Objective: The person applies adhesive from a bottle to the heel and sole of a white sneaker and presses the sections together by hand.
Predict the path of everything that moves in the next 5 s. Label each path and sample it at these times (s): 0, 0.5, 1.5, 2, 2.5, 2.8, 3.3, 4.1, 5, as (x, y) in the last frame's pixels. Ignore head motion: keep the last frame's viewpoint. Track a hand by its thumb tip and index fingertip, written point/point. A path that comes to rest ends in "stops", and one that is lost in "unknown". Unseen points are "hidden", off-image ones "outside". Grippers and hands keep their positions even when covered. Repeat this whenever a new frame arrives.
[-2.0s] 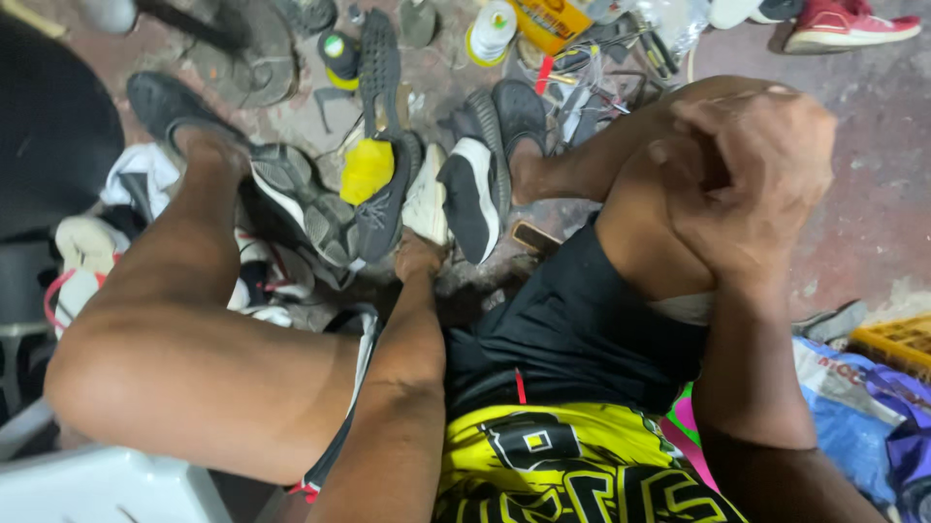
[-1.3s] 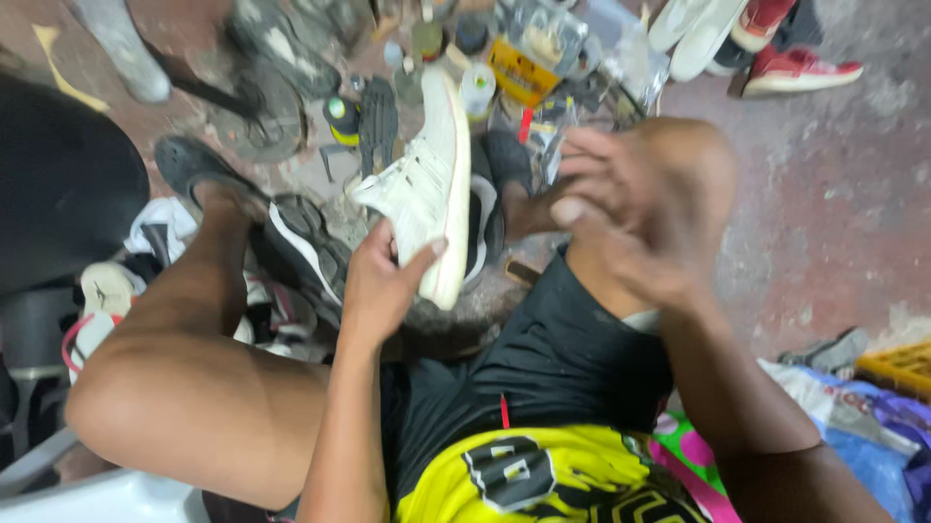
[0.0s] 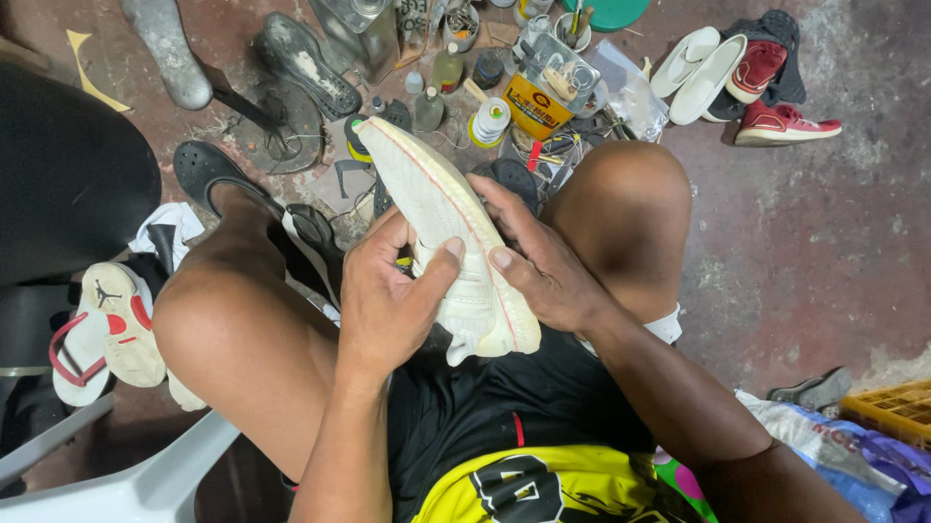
white knit sneaker with pink sole line: (451, 240) (472, 244) (488, 271) (462, 236) (466, 246) (488, 239) (493, 248) (442, 176) (441, 201)
left hand: (454, 248)/(454, 232) (488, 278)/(485, 250) (476, 253)/(473, 250) (472, 261)/(453, 233) (471, 261)/(467, 250) (506, 294)/(496, 271) (509, 294)/(487, 285) (485, 290)/(454, 268) (446, 233)/(433, 209)
right hand: (491, 252)/(477, 182) (505, 233)/(483, 167) (519, 222)/(480, 188) (495, 288)/(490, 178) (508, 270)/(489, 181) (535, 287)/(499, 150) (525, 265)/(484, 172) (561, 263)/(498, 172) (549, 240)/(490, 187)

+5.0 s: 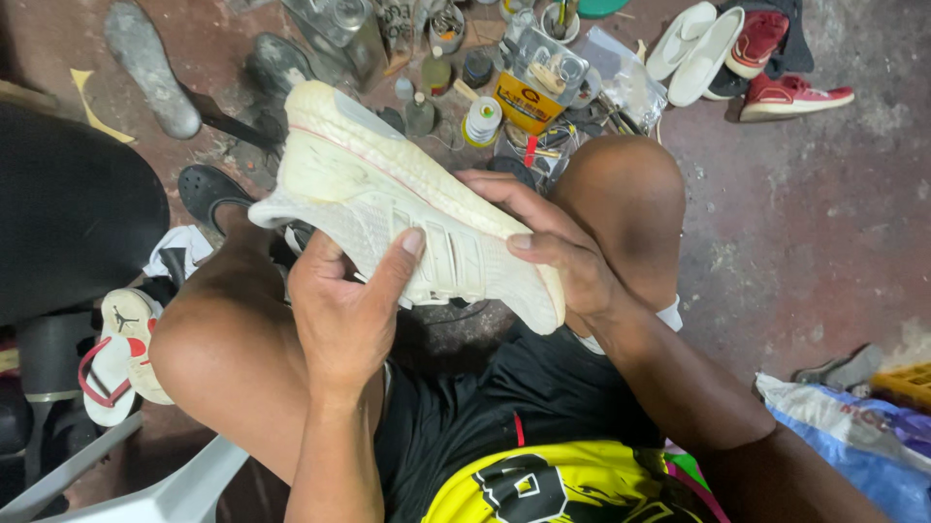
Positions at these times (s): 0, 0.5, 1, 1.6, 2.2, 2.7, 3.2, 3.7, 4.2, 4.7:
white knit sneaker with pink sole line: (407, 211) (410, 221) (406, 227) (358, 221) (364, 226) (366, 230) (383, 228) (405, 233) (428, 248) (458, 269)
left hand: (415, 243)/(402, 219) (452, 287)/(437, 246) (446, 303)/(435, 265) (403, 280)/(375, 235) (396, 281)/(365, 236) (388, 278)/(356, 230) (374, 259)/(343, 214) (369, 250)/(358, 219) (387, 250)/(403, 229) (412, 273)/(439, 256)
right hand: (515, 241)/(460, 191) (501, 231)/(455, 202) (518, 249)/(458, 209) (535, 264)/(469, 208) (523, 251)/(471, 213) (518, 256)/(470, 214) (525, 253)/(483, 206) (535, 245)/(486, 203) (508, 238)/(490, 216) (509, 226)/(498, 211)

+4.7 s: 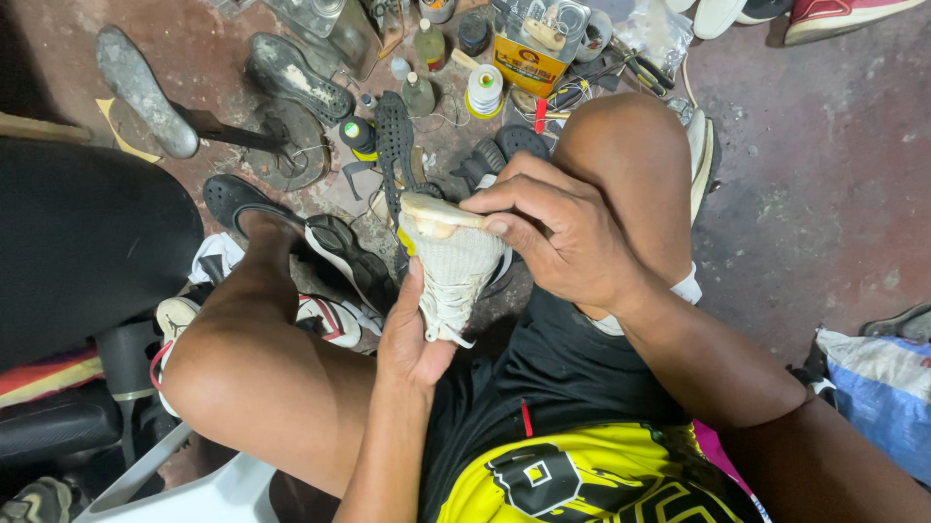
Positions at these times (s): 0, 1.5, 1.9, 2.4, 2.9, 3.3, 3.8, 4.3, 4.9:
white knit sneaker with pink sole line: (451, 261) (461, 282) (459, 280) (468, 293) (495, 209) (465, 204) (395, 175) (405, 165) (404, 165)
left hand: (413, 265)/(443, 244) (383, 323)/(370, 316) (463, 280)/(439, 282) (452, 274)/(436, 285) (400, 327)/(400, 323) (481, 293)/(460, 296) (419, 244)/(400, 266) (422, 254)/(411, 251) (419, 259)/(414, 247)
right hand: (485, 219)/(472, 203) (504, 286)/(457, 181) (487, 292)/(452, 181) (481, 251)/(444, 190) (576, 133)/(517, 104) (530, 169)/(480, 139) (474, 272)/(444, 203) (469, 289)/(451, 184) (467, 285)/(449, 178)

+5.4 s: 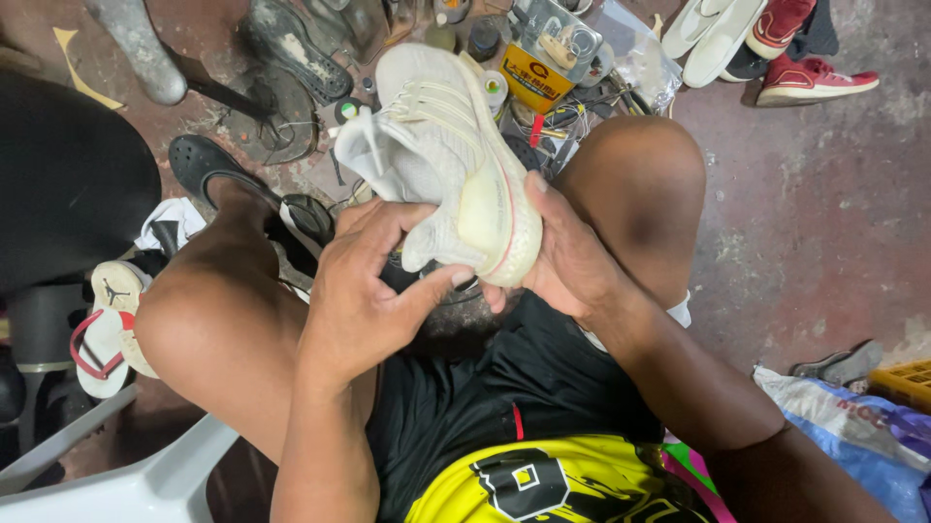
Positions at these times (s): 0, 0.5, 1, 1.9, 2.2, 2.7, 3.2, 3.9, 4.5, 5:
white knit sneaker with pink sole line: (444, 163) (428, 206) (463, 247) (477, 239) (478, 237) (472, 235) (473, 235) (456, 252) (453, 256) (458, 260)
left hand: (463, 272)/(438, 214) (431, 241)/(417, 204) (467, 266)/(463, 234) (480, 270)/(473, 247) (481, 270)/(474, 247) (479, 263)/(470, 244) (483, 261)/(474, 237) (446, 244)/(451, 218) (446, 225)/(456, 208) (451, 219)/(463, 202)
right hand: (545, 180)/(465, 193) (460, 290)/(495, 146) (518, 238)/(493, 159) (531, 229)/(502, 155) (536, 228)/(501, 151) (545, 222)/(500, 147) (539, 204)/(495, 149) (511, 213)/(465, 169) (493, 209)/(477, 168) (514, 200)/(491, 171)

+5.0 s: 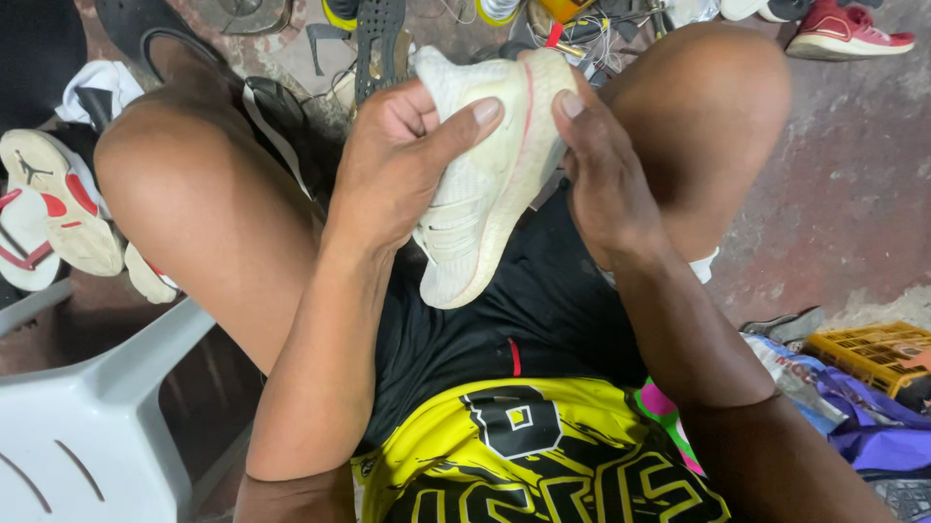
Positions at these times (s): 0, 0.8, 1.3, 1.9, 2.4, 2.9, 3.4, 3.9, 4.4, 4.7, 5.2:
white knit sneaker with pink sole line: (483, 171) (498, 123) (485, 120) (476, 117) (474, 124) (474, 130) (423, 98) (369, 81) (356, 86) (352, 103) (377, 96)
left hand: (490, 115)/(503, 98) (503, 135)/(497, 125) (500, 142)/(494, 120) (513, 176)/(488, 140) (493, 156)/(483, 128) (488, 154)/(481, 129) (423, 114)/(416, 92) (399, 109)/(362, 49) (400, 130)/(361, 74) (404, 153)/(366, 105) (428, 158)/(389, 88)
right hand: (566, 103)/(529, 69) (576, 125)/(551, 28) (570, 135)/(546, 34) (577, 163)/(545, 34) (560, 161)/(544, 33) (539, 163)/(542, 37) (742, 102)/(772, 14) (663, 112)/(712, 41) outside outside outside

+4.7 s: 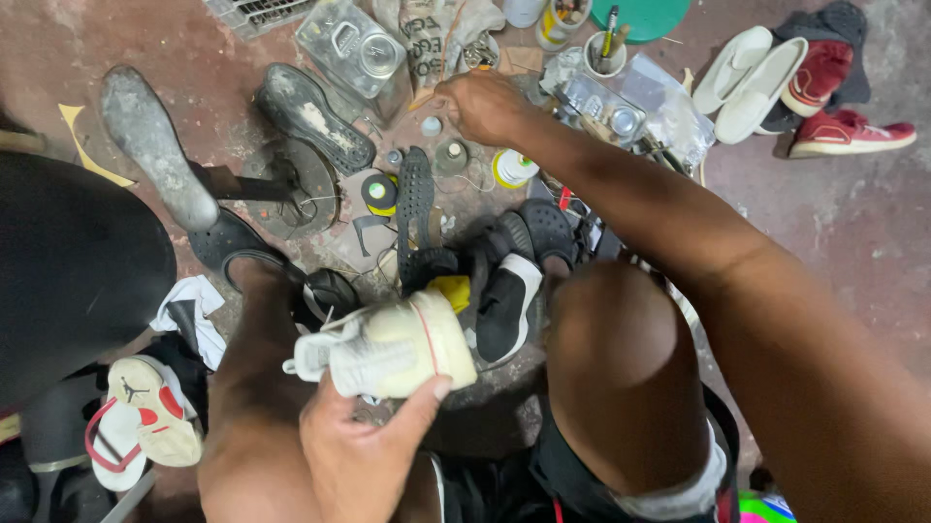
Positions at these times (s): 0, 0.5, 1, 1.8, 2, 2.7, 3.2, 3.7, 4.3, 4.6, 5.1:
white knit sneaker with pink sole line: (386, 349) (406, 345) (414, 325) (521, 440) (509, 461) (466, 424) (471, 417) (469, 392) stops
small translucent glue bottle: (431, 126) (451, 144) (473, 162) (722, 399) (696, 402) (629, 441) (594, 454) (595, 474) outside outside outside
left hand: (435, 384)/(398, 347) (457, 398)/(416, 348) (470, 373)/(431, 326) (577, 519)/(533, 429) outside/(526, 448) (540, 502)/(423, 468) (526, 484)/(532, 436) (539, 464)/(529, 431) (549, 475)/(538, 437) stops
right hand: (456, 113)/(440, 99) (426, 114)/(435, 115) (498, 168)/(518, 162) (728, 336)/(743, 338) (672, 338)/(679, 320) (607, 407)/(589, 347) (546, 429)/(548, 391) (590, 429)/(584, 382) (658, 484)/(667, 444) (645, 496)/(653, 466) (632, 503)/(627, 489)

